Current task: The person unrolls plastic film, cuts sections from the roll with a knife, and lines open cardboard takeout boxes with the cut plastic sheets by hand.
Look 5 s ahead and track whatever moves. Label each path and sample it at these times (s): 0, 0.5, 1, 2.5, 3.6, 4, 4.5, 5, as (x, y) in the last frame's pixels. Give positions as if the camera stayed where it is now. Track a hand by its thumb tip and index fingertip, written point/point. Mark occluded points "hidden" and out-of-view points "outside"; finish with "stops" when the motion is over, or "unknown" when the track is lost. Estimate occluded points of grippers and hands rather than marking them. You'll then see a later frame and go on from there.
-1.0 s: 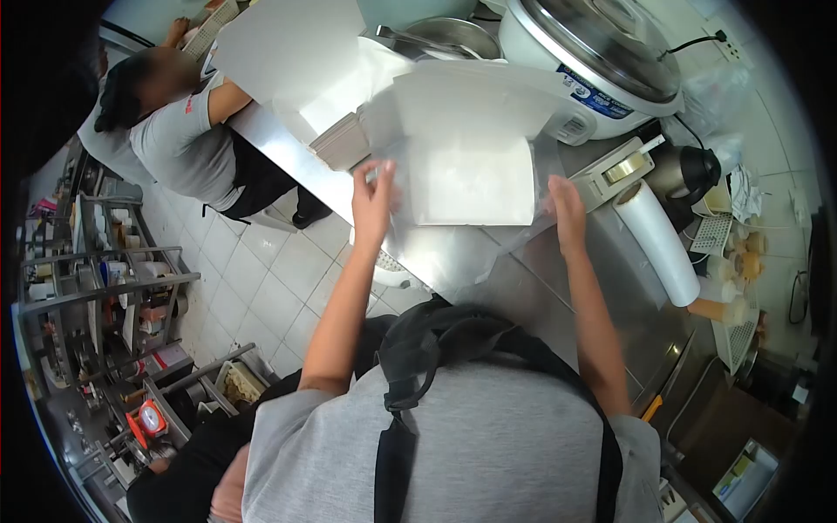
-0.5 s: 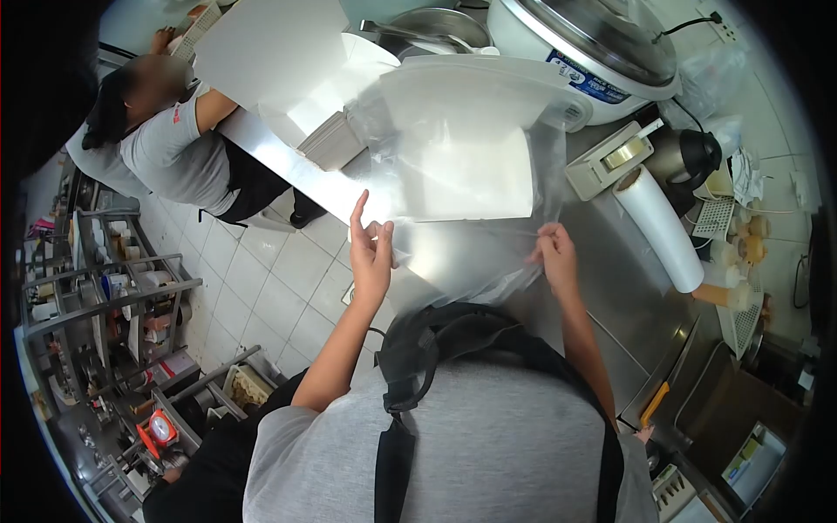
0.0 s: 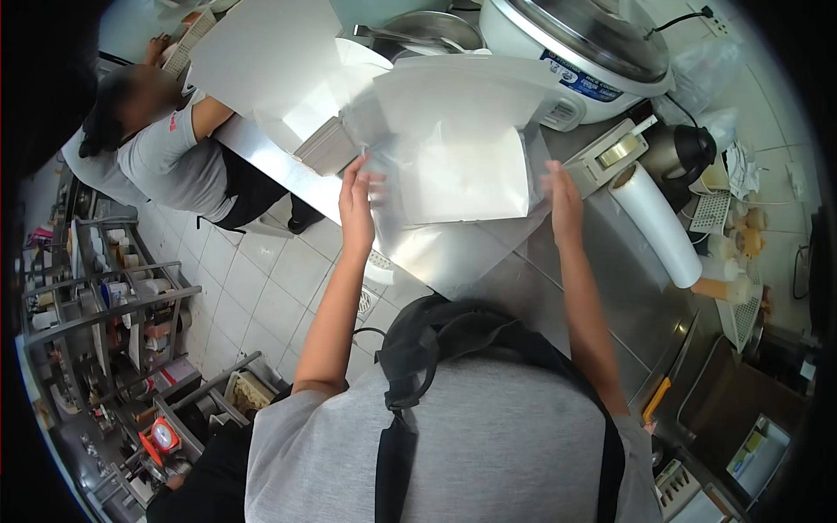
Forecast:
left hand: (364, 170)/(365, 156) (382, 157)/(380, 163) (460, 170)/(471, 134) (425, 173)/(425, 141) (410, 172)/(429, 160) (385, 221)/(399, 215) (491, 220)/(508, 180) (499, 216)/(506, 169)
right hand: (553, 169)/(548, 168) (541, 178)/(540, 182) (476, 170)/(465, 152) (499, 165)/(512, 125) (545, 155)/(559, 147) (528, 244)/(516, 231) (549, 195)/(543, 199) (510, 168)/(501, 210)

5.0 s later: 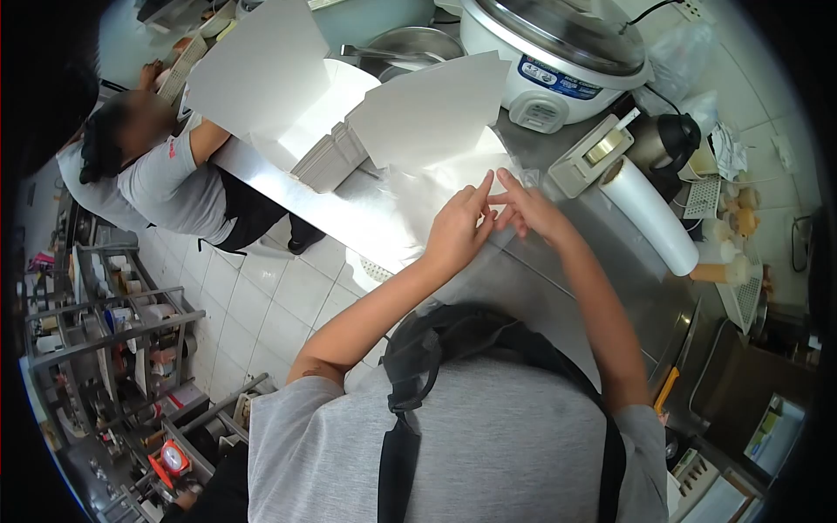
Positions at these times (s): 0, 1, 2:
open white cardboard takeout box: (442, 152) (444, 162) (458, 143)
left hand: (492, 220)/(495, 174) (405, 191)/(412, 168) (358, 167)/(351, 153)
right hand: (499, 172)/(494, 214) (488, 148)/(501, 149) (506, 148)/(512, 129)

